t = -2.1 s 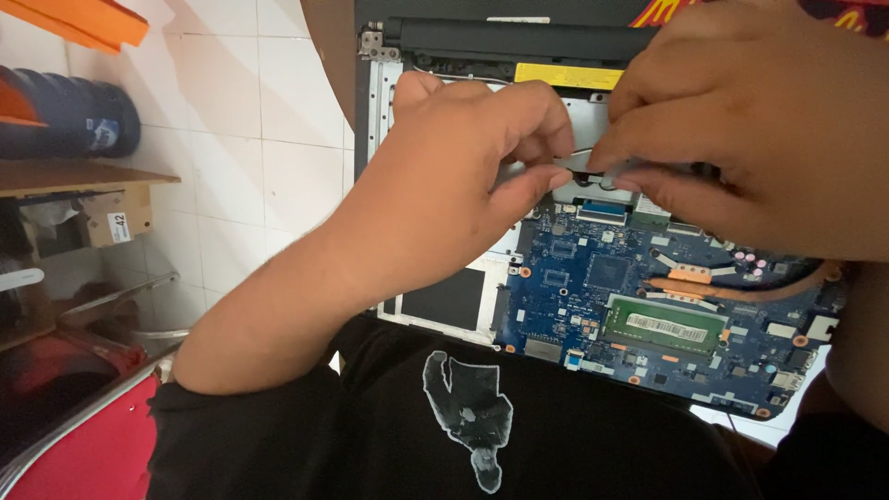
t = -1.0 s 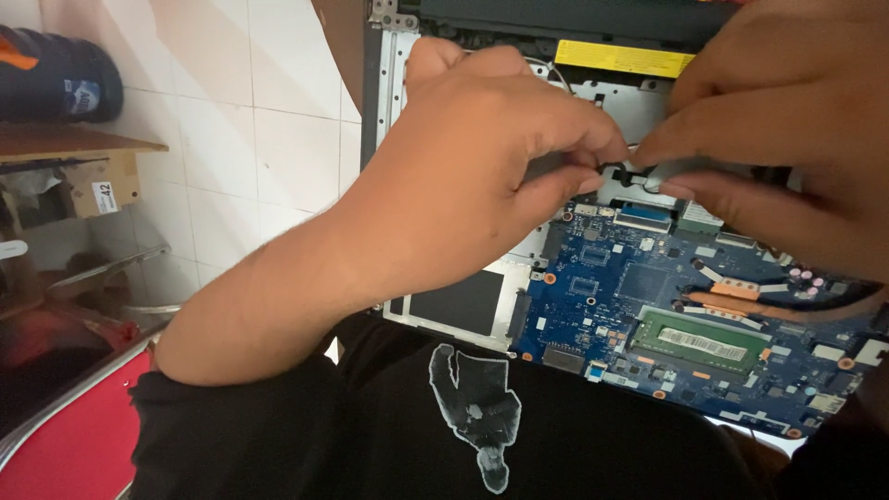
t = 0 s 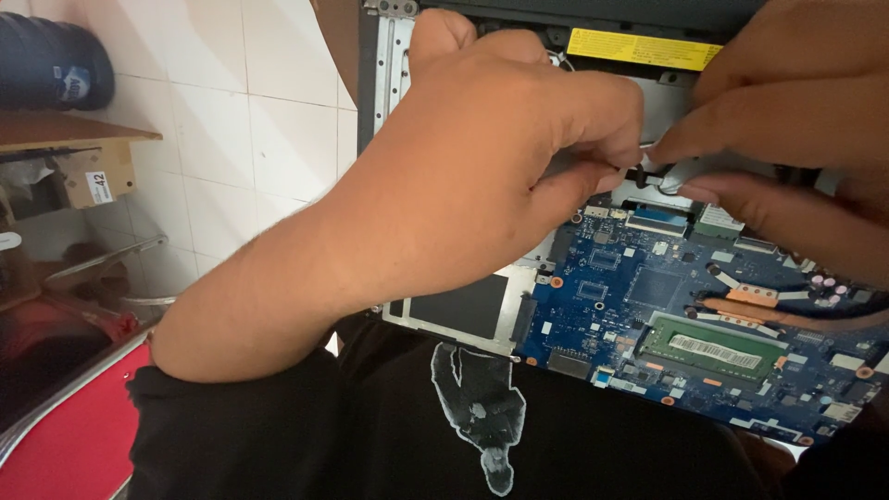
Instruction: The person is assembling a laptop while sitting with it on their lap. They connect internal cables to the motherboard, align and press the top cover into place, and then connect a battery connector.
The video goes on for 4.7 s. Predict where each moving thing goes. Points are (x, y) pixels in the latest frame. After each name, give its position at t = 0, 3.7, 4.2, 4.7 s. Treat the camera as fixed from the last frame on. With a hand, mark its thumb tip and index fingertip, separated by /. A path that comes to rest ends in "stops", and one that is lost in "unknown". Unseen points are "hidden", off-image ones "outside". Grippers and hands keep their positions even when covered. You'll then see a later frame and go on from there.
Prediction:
black internal laptop cable: (635, 174) hidden hidden (767, 108)
left hand: (599, 162)/(611, 182) (637, 186)/(672, 99) (646, 168)/(670, 88) (644, 178)/(681, 91)

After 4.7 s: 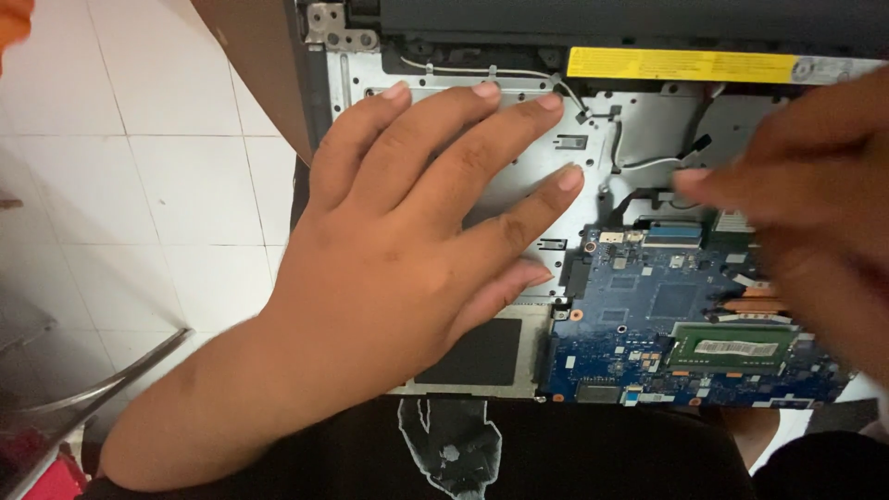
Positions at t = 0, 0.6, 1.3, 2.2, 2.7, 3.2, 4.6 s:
black internal laptop cable: (636, 194) (613, 185) (606, 194) (606, 194) (606, 194) (606, 194) (595, 203)
left hand: (547, 254)/(561, 189) (537, 253)/(559, 181) (569, 288)/(595, 184) (563, 323)/(614, 212) (529, 312)/(564, 202) (529, 306)/(547, 196) (542, 311)/(560, 208)
right hand: (695, 191)/(706, 211) (648, 200)/(635, 166) (759, 199)/(665, 173) (777, 417)/(750, 391) (785, 451)/(805, 486) unknown

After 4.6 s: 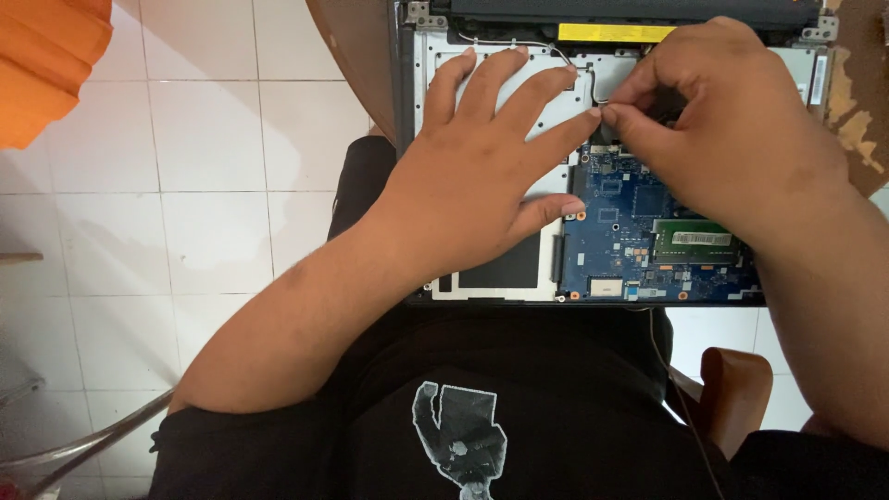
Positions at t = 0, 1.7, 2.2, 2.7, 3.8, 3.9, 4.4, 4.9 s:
left hand: (580, 206)/(590, 116) (600, 217)/(617, 91) (607, 205)/(594, 110) (580, 157)/(575, 101) (580, 212)/(584, 110) (576, 214)/(583, 105) (562, 214)/(567, 96) (563, 221)/(566, 104)

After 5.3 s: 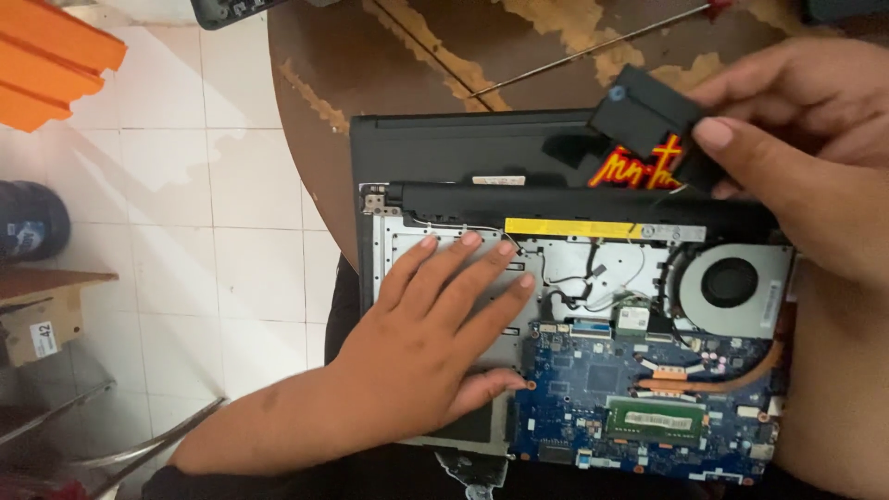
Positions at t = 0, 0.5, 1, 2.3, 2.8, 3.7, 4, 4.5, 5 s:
black plastic speaker module with wire: (660, 125) (857, 38) (835, 62) (538, 223) (545, 176) (714, 37) (709, 51) (546, 89) (548, 128)
left hand: (527, 390)/(529, 284) (527, 392)/(532, 285) (527, 384)/(533, 280) (499, 253)/(502, 183) (472, 222)/(475, 195) (481, 195)/(486, 137) (441, 186)/(431, 133) (413, 188)/(410, 149) (410, 191)/(408, 150)
right hand: (693, 115)/(686, 102) outside outside/(861, 2) (578, 219)/(568, 199) (619, 133)/(586, 110) (724, 8)/(679, 42) (726, 21)/(665, 48) (627, 55)/(616, 75) (606, 133)/(640, 135)

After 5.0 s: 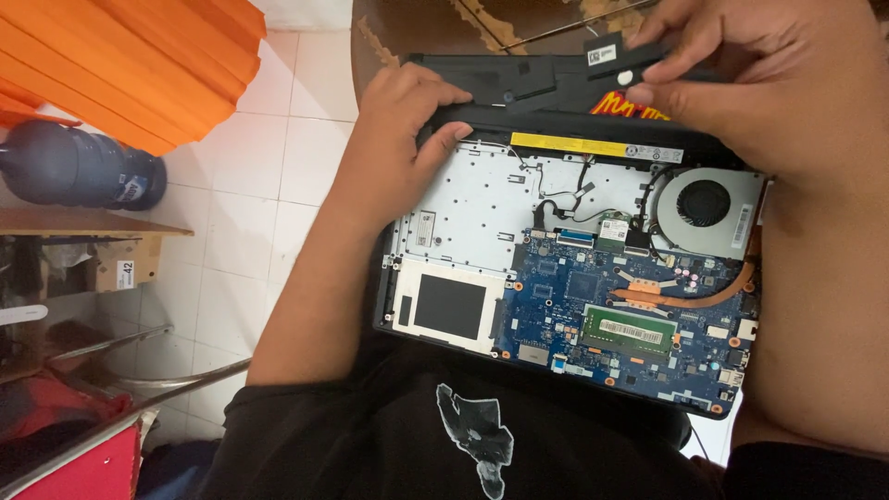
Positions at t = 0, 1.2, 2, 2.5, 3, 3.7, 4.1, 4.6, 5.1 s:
black plastic speaker module with wire: (583, 81) (599, 133) (647, 138) (665, 191) (668, 191) (643, 178) (699, 133) (678, 112) (662, 124)
left hand: (466, 122)/(469, 97) (442, 101)/(468, 95) (425, 99)/(445, 82) (421, 102)/(453, 92) (421, 100)/(454, 90) (428, 97)/(459, 93) (439, 97)/(467, 90) (462, 106)/(485, 76) (539, 163)/(554, 146)
right hand: (631, 87)/(659, 87) (632, 168)/(637, 116) (677, 177)/(672, 106) (699, 226)/(695, 160) (701, 223)/(712, 160) (680, 217)/(675, 140) (687, 151)/(698, 120) (689, 75)/(669, 42) (639, 70)/(628, 66)

